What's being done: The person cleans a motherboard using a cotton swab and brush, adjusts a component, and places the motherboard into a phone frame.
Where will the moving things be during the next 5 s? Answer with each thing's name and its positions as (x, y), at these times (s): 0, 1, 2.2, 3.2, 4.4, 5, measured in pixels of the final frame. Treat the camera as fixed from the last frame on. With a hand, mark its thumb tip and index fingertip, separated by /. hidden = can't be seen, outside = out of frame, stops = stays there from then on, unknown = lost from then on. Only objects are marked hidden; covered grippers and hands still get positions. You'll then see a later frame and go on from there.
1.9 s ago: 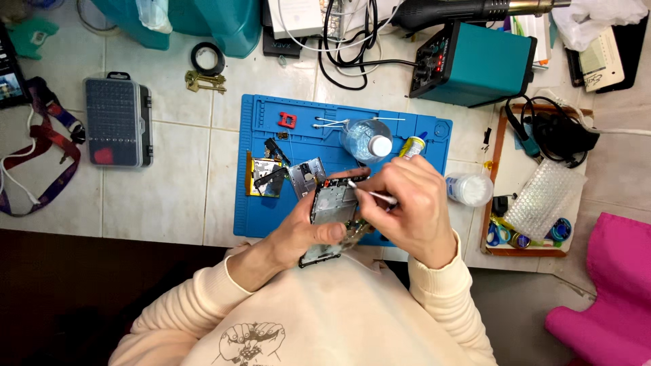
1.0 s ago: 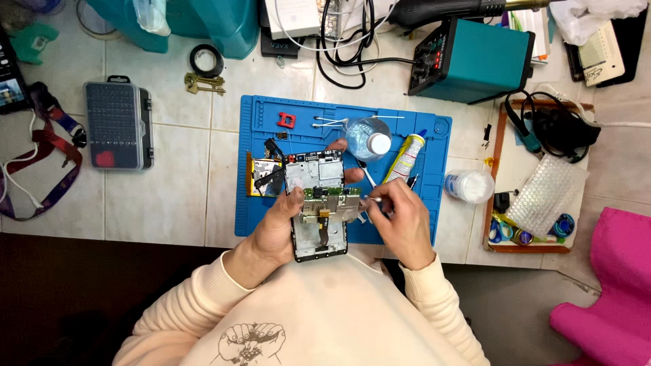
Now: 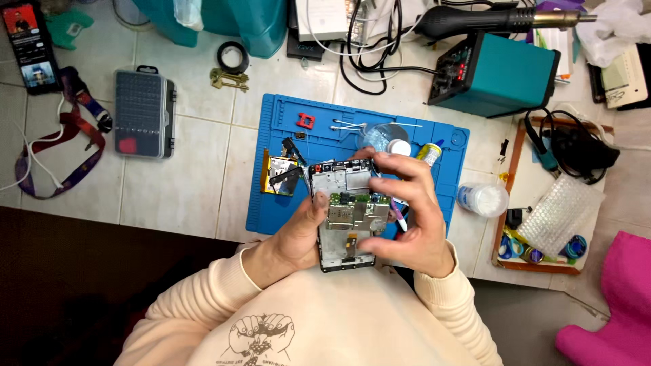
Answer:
phone frame with metal midplate: (343, 216) (344, 219) (331, 198) (330, 210) (325, 213) (323, 198)
green motherboard with metal shields: (358, 212) (368, 226) (398, 215) (373, 203) (364, 218) (354, 225)
left hand: (329, 181)/(378, 159) (333, 221)/(372, 150) (371, 242)/(335, 144) (359, 221)/(342, 161) (345, 230)/(346, 168) (339, 248)/(346, 147)
right hand: (356, 247)/(374, 181) (365, 248)/(380, 200) (393, 242)/(381, 168) (405, 213)/(398, 207) (390, 223)/(392, 227) (377, 225)/(382, 225)

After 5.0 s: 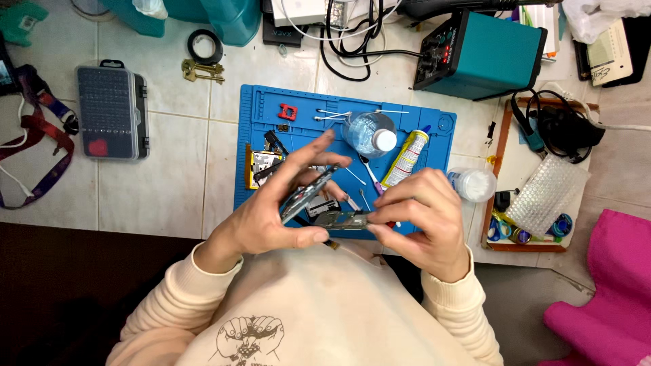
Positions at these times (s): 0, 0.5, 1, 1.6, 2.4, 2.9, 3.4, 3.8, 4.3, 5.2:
phone frame with metal midplate: (307, 194) (328, 197) (320, 188) (291, 191) (235, 180) (274, 191) (284, 189) (289, 189) (294, 186) (306, 200)
green motherboard with metal shields: (341, 221) (346, 219) (327, 201) (321, 191) (268, 176) (306, 187) (308, 190) (313, 193) (333, 185) (335, 202)
white SIM card tray: hidden hidden (378, 216) (372, 192) (300, 162) (317, 121) stops
left hand: (327, 245)/(328, 139) (344, 235)/(361, 160) (337, 219)/(348, 145) (309, 203)/(317, 136) (252, 177)/(250, 115) (290, 198)/(291, 127) (295, 187)/(299, 128) (299, 178)/(300, 128) (311, 188)/(308, 127) (315, 206)/(323, 128)
right hand: (364, 219)/(369, 219) (355, 221)/(361, 220) (378, 215)/(384, 222) (383, 191)/(385, 197) (321, 143)/(311, 135) (332, 186)/(335, 163) (308, 208)/(325, 158) (303, 212)/(318, 159) (328, 208)/(345, 147) (329, 238)/(342, 159)

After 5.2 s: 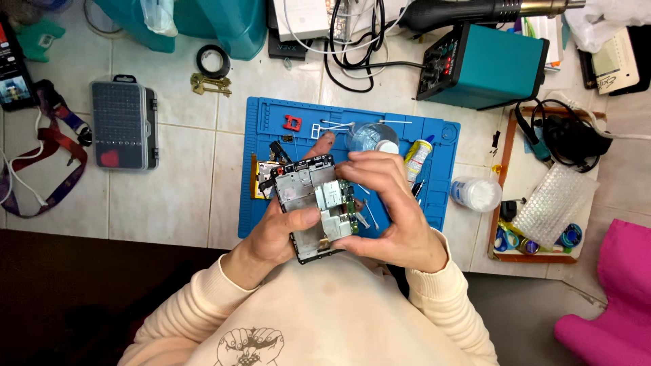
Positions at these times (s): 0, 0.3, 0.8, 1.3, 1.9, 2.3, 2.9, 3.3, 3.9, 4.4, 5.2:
phone frame with metal midplate: (309, 208) (311, 213) (308, 210) (310, 216) (319, 208) (325, 207) (334, 223) (335, 222) (337, 226) (335, 226) (330, 224)
green motherboard with metal shields: (337, 210) (343, 221) (367, 226) (388, 206) (353, 201) (347, 214) (340, 222) (339, 221) (342, 226) (340, 225) (339, 209)
left hand: (317, 215)/(326, 138) (322, 229)/(328, 138) (332, 246)/(325, 147) (255, 182)/(332, 150) (293, 219)/(325, 155) (313, 244)/(319, 160) (323, 267)/(319, 175) (324, 267)/(321, 176) (327, 269)/(329, 185) (329, 268)/(328, 183) (309, 223)/(339, 201)
right hand: (331, 247)/(343, 169) (350, 260)/(367, 168) (399, 265)/(374, 203) (422, 234)/(390, 182) (344, 239)/(398, 180) (348, 255)/(393, 188) (340, 270)/(385, 209) (339, 265)/(374, 214) (341, 268)/(358, 232) (338, 265)/(352, 235) (336, 218)/(368, 180)

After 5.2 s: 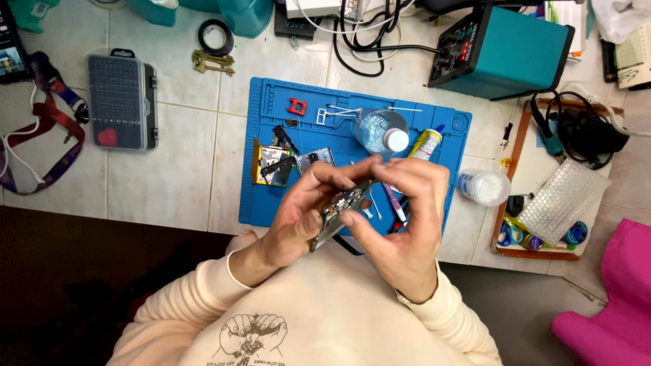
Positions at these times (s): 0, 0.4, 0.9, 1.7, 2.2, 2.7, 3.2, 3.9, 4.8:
phone frame with metal midplate: (338, 216) (342, 215) (347, 214) (339, 214) (302, 185) (297, 187) (288, 195) (280, 215) (289, 215)
green motherboard with metal shields: (348, 200) (354, 197) (355, 204) (342, 212) (305, 173) (301, 176) (292, 183) (281, 203) (292, 203)
left hand: (317, 215)/(347, 192) (315, 200)/(355, 190) (347, 220)/(356, 189) (354, 227)/(351, 201) (311, 178)/(307, 163) (309, 181)/(305, 165) (304, 187)/(296, 171) (291, 207)/(283, 189) (301, 210)/(295, 192)
right hand: (344, 210)/(380, 171) (347, 205)/(383, 177) (353, 210)/(381, 187) (363, 223)/(379, 210) (390, 202)/(390, 195) (372, 183)/(374, 179) (433, 216)/(438, 216) (419, 221)/(425, 218) (426, 208)/(414, 210)

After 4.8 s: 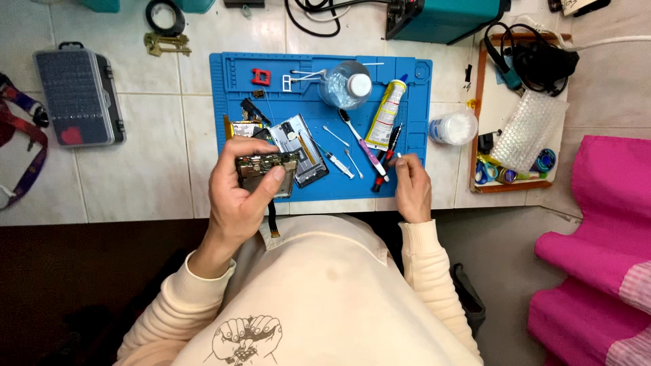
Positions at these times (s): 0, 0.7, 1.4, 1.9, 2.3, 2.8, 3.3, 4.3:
phone frame with metal midplate: (265, 174) (266, 156) (270, 151) (261, 153) (262, 156) (264, 156) (268, 158) (274, 154)
green motherboard with metal shields: (267, 162) (266, 144) (274, 145) (265, 146) (265, 150) (269, 150) (272, 152) (278, 146)
white cotton swab: (353, 164) (353, 164) (360, 160) (373, 156) (369, 153) (360, 148) (347, 140) (347, 140)
white cotton swab: (400, 159) (414, 131) stops
left hand: (277, 167)/(268, 151) (275, 148)/(267, 130) (283, 151)/(278, 132) (273, 151)/(267, 134) (275, 153)/(269, 137) (281, 153)/(274, 136) (283, 155)/(277, 139) (286, 148)/(282, 133)
right hand: (402, 160)/(392, 165) (358, 155)/(367, 153) (344, 154)/(345, 149) (355, 150)/(362, 152) (326, 136)/(334, 131) (339, 137)/(336, 139) (359, 145)/(358, 160) (372, 156)/(379, 152)

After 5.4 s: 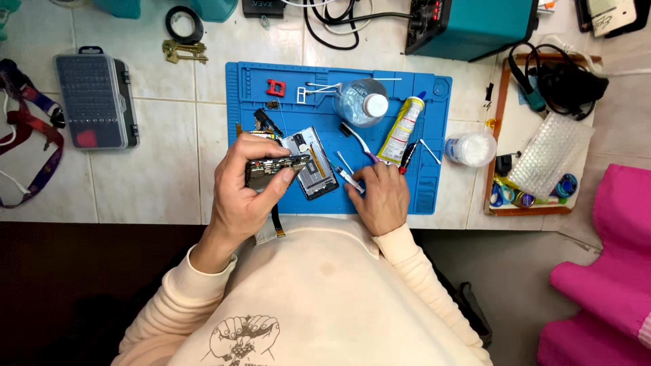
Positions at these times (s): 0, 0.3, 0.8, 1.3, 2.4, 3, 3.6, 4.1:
small white syringe: (350, 180) (368, 185) (367, 174) (362, 172) (365, 173) (375, 188) (383, 183) (385, 182)
right hand: (347, 186)/(358, 180) (365, 191)/(373, 186) (353, 177)/(365, 171) (354, 174)/(361, 174) (348, 181)/(364, 167) (369, 193)/(378, 182) (385, 177)/(391, 179) (384, 174)/(391, 179)

